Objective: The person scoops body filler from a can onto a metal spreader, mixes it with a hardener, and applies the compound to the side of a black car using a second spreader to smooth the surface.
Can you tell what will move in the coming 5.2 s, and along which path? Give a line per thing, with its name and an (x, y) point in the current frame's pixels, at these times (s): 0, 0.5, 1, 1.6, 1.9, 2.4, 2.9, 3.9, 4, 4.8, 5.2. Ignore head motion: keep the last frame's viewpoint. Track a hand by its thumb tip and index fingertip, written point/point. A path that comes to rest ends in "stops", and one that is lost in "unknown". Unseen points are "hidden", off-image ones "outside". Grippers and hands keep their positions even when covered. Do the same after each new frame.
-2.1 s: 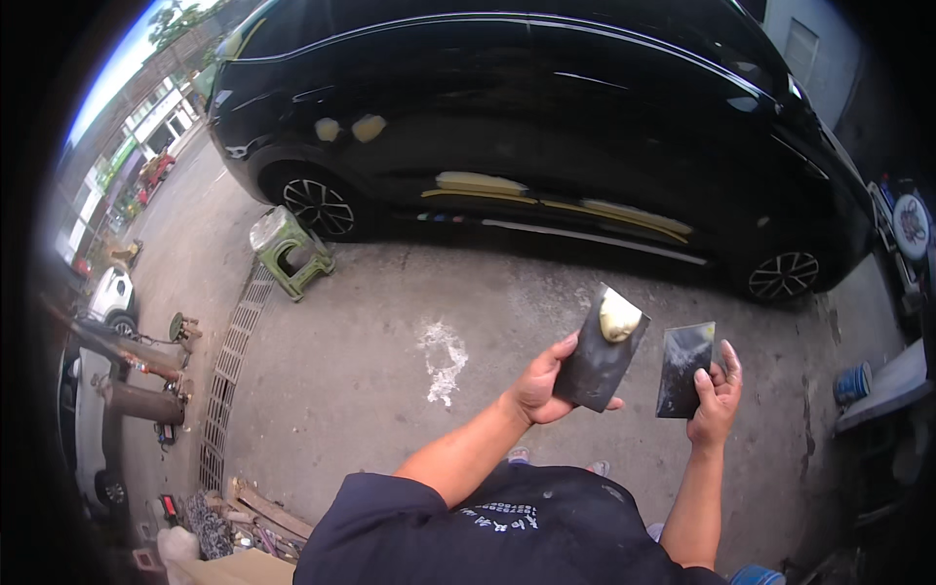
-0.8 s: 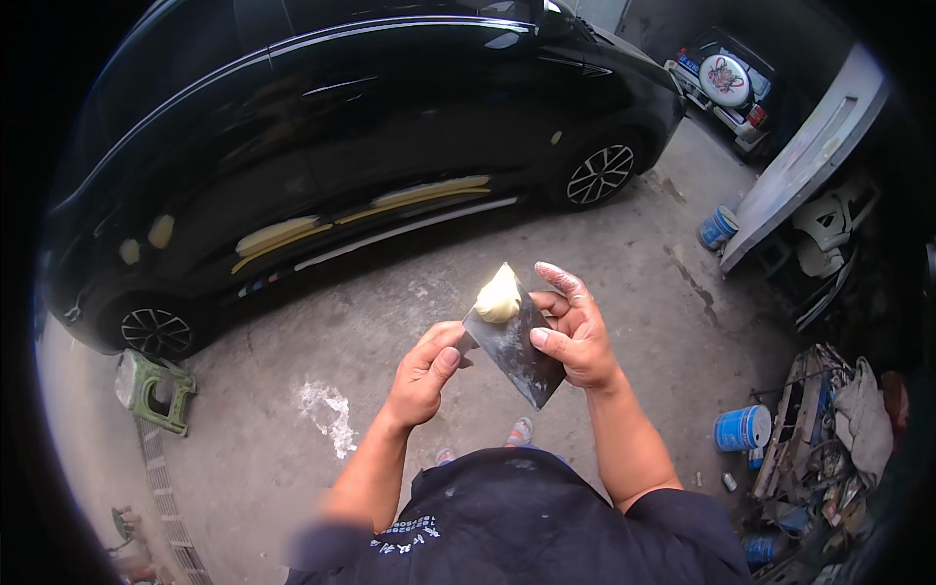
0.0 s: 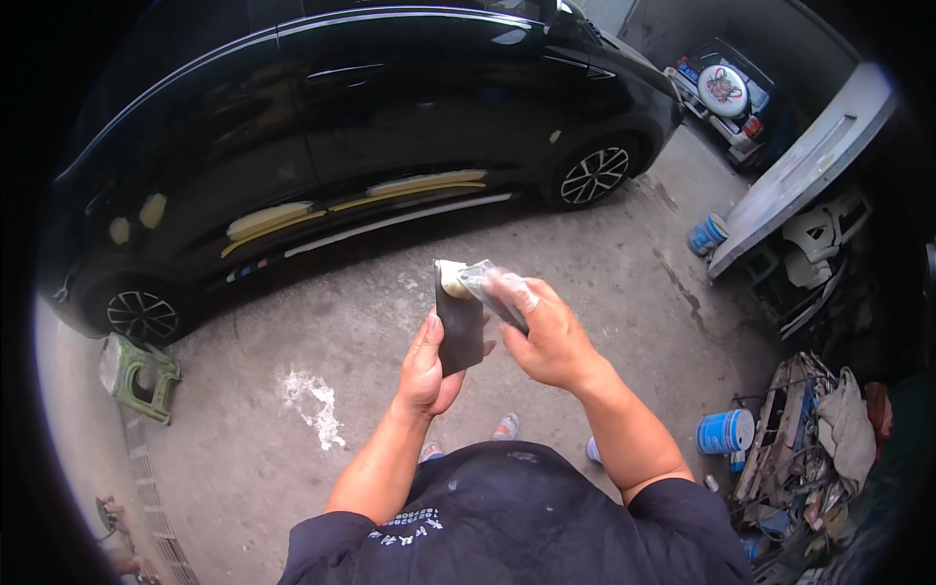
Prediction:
dark rectangular metal spreader: (459, 319) (443, 340) (438, 307) (459, 328) (458, 357) (446, 307) (464, 359) (468, 360) (468, 360) (454, 364) (444, 306)
smudged gray metal spreader: (493, 294) (500, 312) (531, 325) (548, 284) (500, 314) (488, 292) (511, 312) (519, 317) (515, 313) (503, 320) (533, 343)
left hand: (429, 315)/(460, 293) (406, 324)/(455, 310) (401, 305)/(448, 284) (431, 323)/(467, 310) (412, 331)/(471, 320) (421, 314)/(440, 285) (414, 333)/(478, 322) (421, 337)/(481, 333) (422, 334)/(479, 328) (408, 334)/(472, 327) (406, 309)/(454, 282)
right hand: (518, 326)/(502, 284) (531, 344)/(495, 306) (549, 335)/(547, 284) (564, 312)/(573, 247) (528, 333)/(498, 293) (508, 326)/(481, 281) (534, 333)/(517, 301) (538, 341)/(507, 308) (538, 333)/(511, 299) (537, 343)/(503, 316) (551, 343)/(550, 289)

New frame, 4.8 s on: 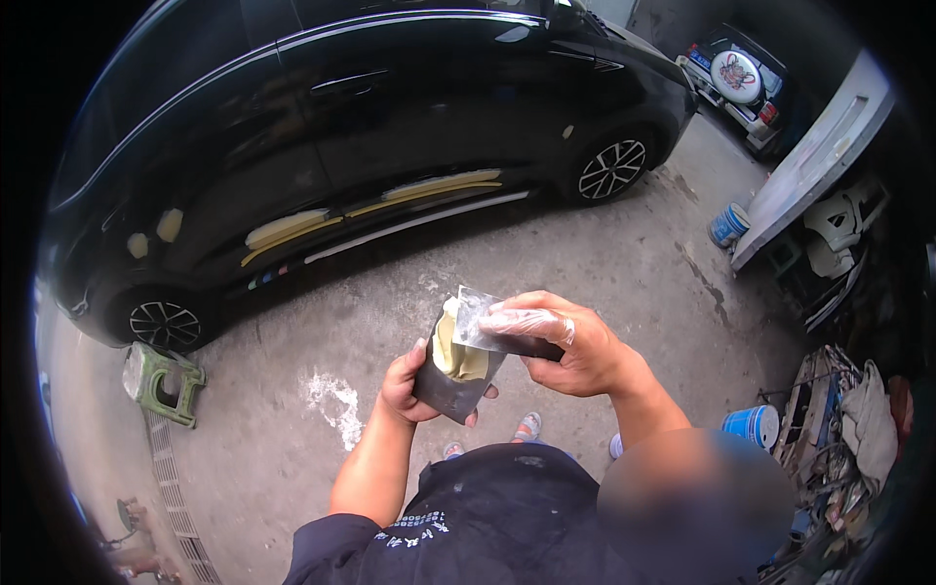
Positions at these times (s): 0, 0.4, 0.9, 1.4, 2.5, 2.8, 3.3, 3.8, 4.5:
dark rectangular metal spreader: (458, 369) (447, 312) (458, 328) (469, 344) (450, 316) (471, 331) (458, 373) (444, 319) (455, 323)
smudged gray metal spreader: (502, 326) (537, 347) (533, 303) (514, 298) (547, 329) (510, 337) (501, 336) (526, 374) (516, 365)
left hand: (412, 340)/(476, 332) (407, 316)/(457, 287) (462, 338)/(480, 311) (418, 330)/(472, 316) (408, 319)/(459, 292) (460, 342)/(476, 305) (417, 350)/(474, 340) (416, 320)/(435, 291) (439, 339)/(453, 301)
right hand: (539, 348)/(499, 322) (555, 347)/(554, 292) (558, 305)/(559, 239) (533, 322)/(511, 285) (564, 335)/(564, 284) (525, 331)/(521, 279) (533, 363)/(501, 331) (549, 365)/(537, 311) (534, 363)/(532, 315)

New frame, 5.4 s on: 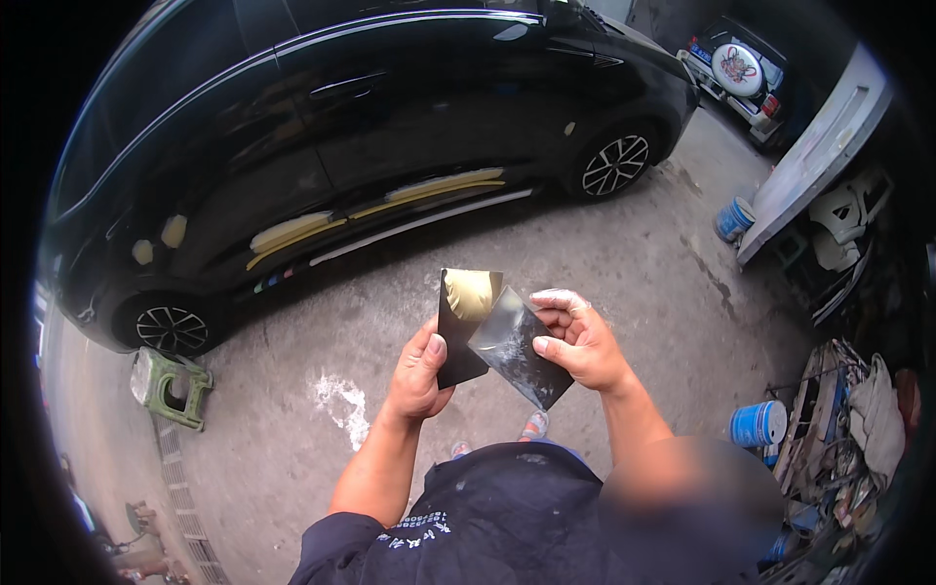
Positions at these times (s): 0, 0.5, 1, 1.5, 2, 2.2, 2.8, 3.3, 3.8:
dark rectangular metal spreader: (464, 326) (464, 332) (469, 341) (441, 306) (454, 349) (440, 310) (447, 375) (442, 326) (468, 333)
smudged gray metal spreader: (521, 348) (536, 289) (516, 289) (474, 320) (534, 303) (517, 364) (491, 348) (541, 366) (547, 330)
left hand: (440, 339)/(469, 306) (439, 330)/(473, 317) (421, 331)/(471, 316) (418, 319)/(446, 291) (400, 337)/(462, 318) (398, 318)/(449, 285) (408, 349)/(472, 340) (419, 329)/(438, 299) (449, 338)/(456, 307)
right hand: (537, 342)/(534, 297) (561, 308)/(568, 247) (539, 317)/(512, 285) (500, 343)/(475, 304) (556, 330)/(542, 287) (541, 359)/(537, 303) (531, 368)/(498, 339) (559, 359)/(548, 311) (561, 330)/(571, 288)

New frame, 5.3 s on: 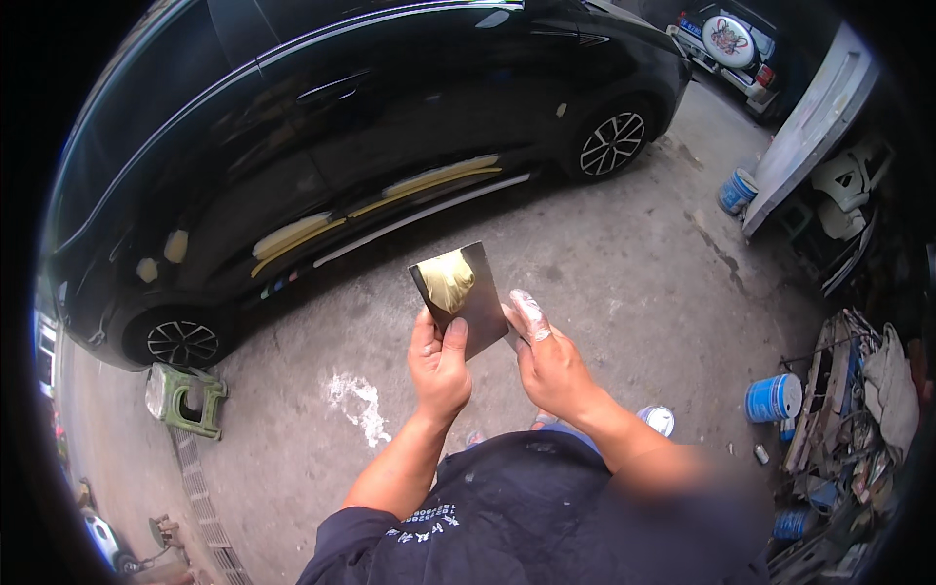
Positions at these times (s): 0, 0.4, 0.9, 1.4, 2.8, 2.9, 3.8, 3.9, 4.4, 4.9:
dark rectangular metal spreader: (462, 301) (468, 308) (477, 313) (466, 297) (430, 315) (429, 311) (439, 262) (455, 245) (460, 264) (409, 200)
smudged gray metal spreader: (518, 323) (563, 333) (553, 302) (517, 328) (474, 322) (466, 297) (493, 322) (491, 295) (491, 201) (458, 155)
left hand: (460, 322)/(450, 289) (458, 317)/(461, 283) (464, 322)/(463, 285) (457, 323)/(465, 281) (408, 325)/(432, 288) (407, 331)/(427, 293) (406, 278)/(441, 249) (433, 271)/(456, 242) (422, 246)/(468, 234) (375, 204)/(412, 190)
right hand: (532, 339)/(527, 290) (571, 321)/(577, 274) (562, 295)/(571, 258) (538, 329)/(537, 277) (503, 346)/(469, 305) (496, 333)/(462, 286) (514, 315)/(507, 268) (506, 289)/(498, 245) (530, 214)/(502, 172) (465, 180)/(453, 151)

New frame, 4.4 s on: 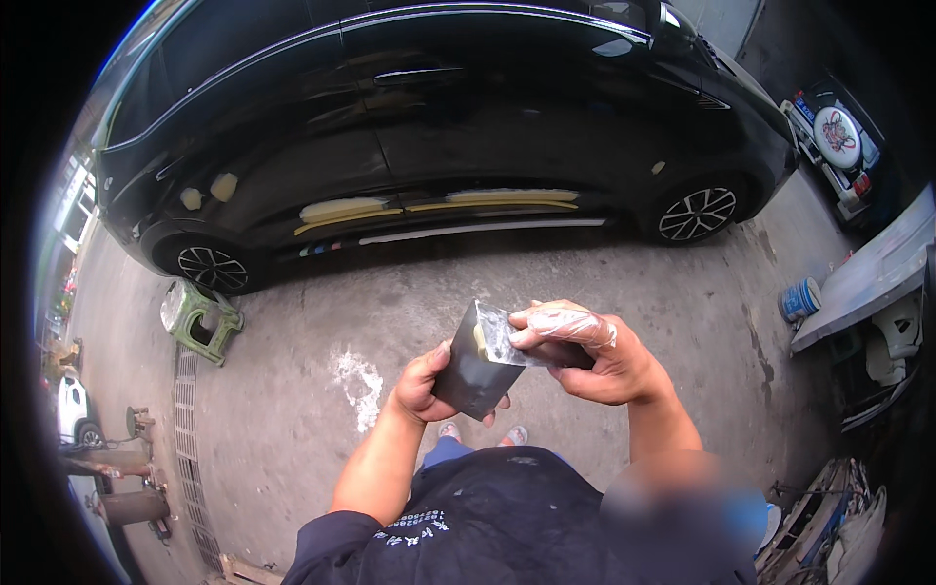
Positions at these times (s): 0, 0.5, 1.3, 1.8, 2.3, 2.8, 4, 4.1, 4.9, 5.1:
dark rectangular metal spreader: (474, 373) (448, 264) (400, 206) (428, 228) (443, 258) (443, 255) (420, 271) stops
smudged gray metal spreader: (524, 339) (517, 234) (489, 217) (517, 226) (503, 222) (479, 213) (463, 205) (462, 206) (470, 202) (471, 207)
left hand: (437, 343)/(496, 337) (409, 259)/(457, 249) (376, 191)/(410, 201) (412, 215)/(436, 222) (429, 249)/(449, 255) (431, 248)/(449, 250) (409, 263)/(426, 265) stops
right hand: (566, 359)/(545, 321) (515, 267)/(511, 230) (490, 218)/(504, 207) (518, 230)/(525, 225) (499, 230)/(505, 221) (476, 225)/(478, 211) (457, 217)/(452, 205) (457, 218)/(452, 206) (464, 214)/(460, 202) (462, 219)/(459, 207)

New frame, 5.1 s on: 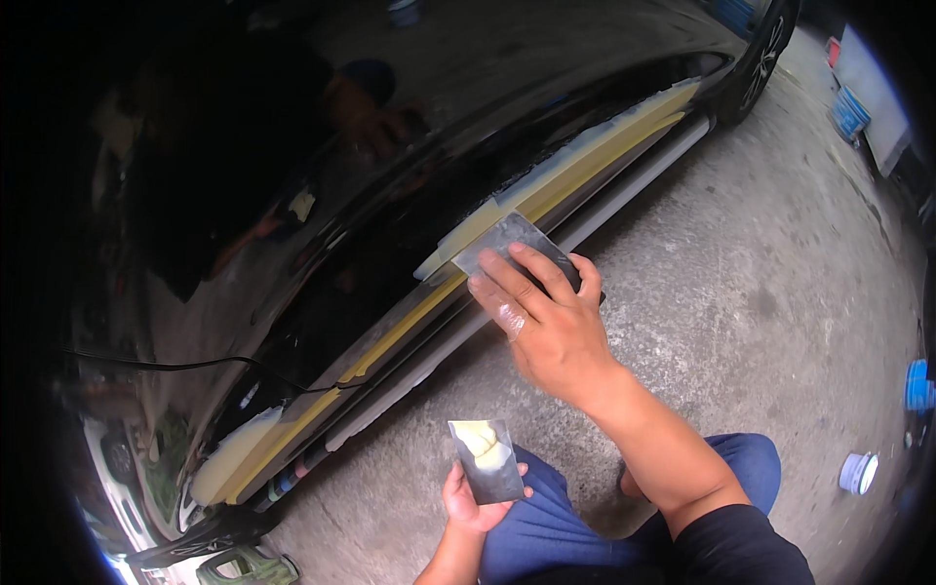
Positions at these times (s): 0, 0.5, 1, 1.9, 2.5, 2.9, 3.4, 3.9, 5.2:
dark rectangular metal spreader: (487, 461) (488, 457) (489, 457) (495, 453) (503, 447) (505, 439) (508, 432) (495, 425) (531, 415)
smudged gray metal spreader: (516, 262) (554, 220) (577, 188) (612, 156) (627, 158) (641, 142) (652, 148) (670, 135) (694, 102)
left hand: (450, 461)/(490, 439) (452, 457)/(494, 436) (456, 456)/(495, 434) (460, 450)/(500, 430) (467, 445)/(506, 422) (471, 437)/(509, 418) (475, 428)/(512, 410) (463, 421)/(498, 404) (495, 411)/(535, 391)
right hand: (516, 317)/(482, 287) (551, 275)/(518, 245) (579, 239)/(547, 205) (617, 202)/(589, 170) (629, 197)/(602, 166) (644, 179)/(619, 151) (657, 180)/(634, 155) (675, 167)/(653, 142) (698, 131)/(683, 110)

